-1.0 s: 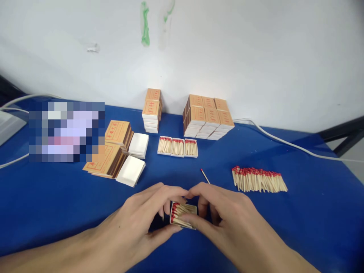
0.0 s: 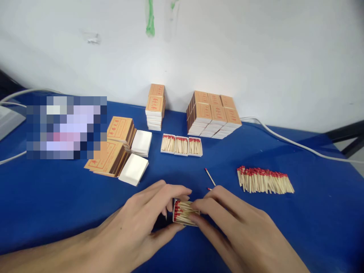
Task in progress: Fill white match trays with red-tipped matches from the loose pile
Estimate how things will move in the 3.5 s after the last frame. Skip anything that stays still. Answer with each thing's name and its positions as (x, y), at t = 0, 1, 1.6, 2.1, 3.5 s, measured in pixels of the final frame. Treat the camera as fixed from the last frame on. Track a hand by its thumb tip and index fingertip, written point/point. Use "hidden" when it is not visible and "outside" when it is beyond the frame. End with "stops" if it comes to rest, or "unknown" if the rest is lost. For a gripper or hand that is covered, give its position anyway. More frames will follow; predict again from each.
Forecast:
white tray filled with matches: (186, 212) (186, 205) (186, 204) (184, 205) (188, 199)
red-tipped match: (210, 177) (215, 189) (194, 207) hidden hidden
left hand: (177, 218)/(191, 195) (175, 210)/(184, 193) (178, 209)/(186, 189) (176, 209)/(186, 189) unknown
right hand: (203, 212)/(194, 218) (228, 190)/(223, 197) (206, 207)/(201, 213) (194, 209)/(191, 215) (182, 224)/(182, 178)

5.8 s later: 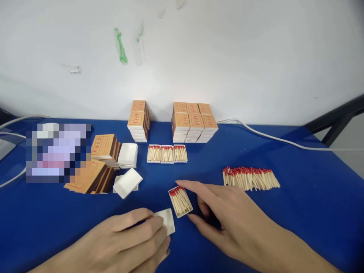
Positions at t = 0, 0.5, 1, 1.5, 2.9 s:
white tray filled with matches: (180, 201) (180, 195) (189, 189) (192, 187) (193, 152)
empty white tray: (164, 222) (154, 224) (155, 220) (154, 220) (159, 199)
left hand: (147, 251)/(169, 249) (162, 223)/(166, 215) (161, 222)/(170, 218) (161, 223)/(170, 217) (148, 226)/(168, 213)
right hand: (193, 212)/(179, 184) (186, 207)/(181, 183) (186, 196)/(200, 195) (194, 194)/(194, 175) (222, 153)/(220, 148)

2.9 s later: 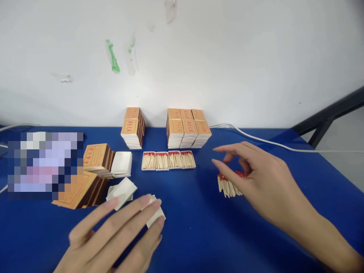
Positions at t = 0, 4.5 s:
empty white tray: (154, 212) (157, 225)
left hand: (143, 240)/(164, 224) (157, 230)/(168, 210)
right hand: (216, 160)/(215, 154) (210, 194)/(217, 208)

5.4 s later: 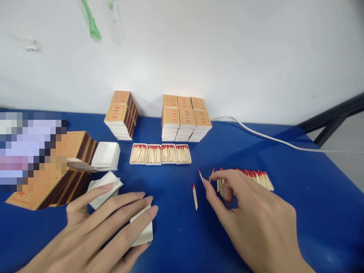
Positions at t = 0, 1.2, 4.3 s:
red-tipped match: (202, 179) (197, 196) hidden
right hand: (211, 177)/(214, 182) (204, 187)/(205, 199) (230, 181)/(221, 175)

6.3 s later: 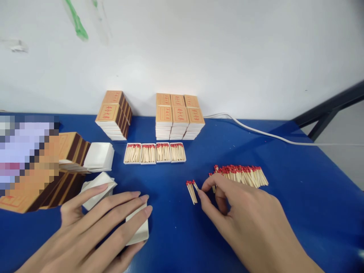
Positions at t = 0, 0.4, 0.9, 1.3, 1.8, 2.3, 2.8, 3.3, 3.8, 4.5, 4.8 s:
small bunch of red-tipped matches: hidden hidden hidden hidden hidden hidden (208, 182) (207, 184) (207, 184) (202, 180) (200, 183)
right hand: (202, 185)/(210, 198) (197, 185)/(205, 199) (216, 179)/(211, 182) (218, 177)/(220, 185) (201, 183)/(207, 198) (224, 177)/(219, 176) (220, 178)/(219, 180) (218, 176)/(220, 177) (216, 178)/(218, 186) (207, 180)/(214, 189) (208, 185)/(212, 195)

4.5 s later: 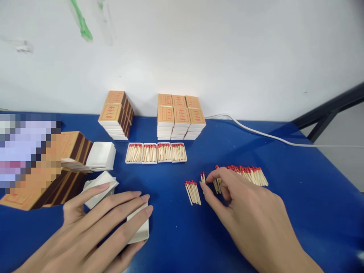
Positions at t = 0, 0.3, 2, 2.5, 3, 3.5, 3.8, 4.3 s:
small bunch of red-tipped matches: hidden hidden hidden (209, 182) (205, 182) (200, 189) hidden hidden
right hand: (208, 180)/(214, 189) (209, 184)/(213, 194) (216, 177)/(217, 184) (219, 178)/(222, 185) (210, 180)/(216, 192) (206, 186)/(208, 196) (221, 176)/(222, 182) (225, 181)/(224, 189)

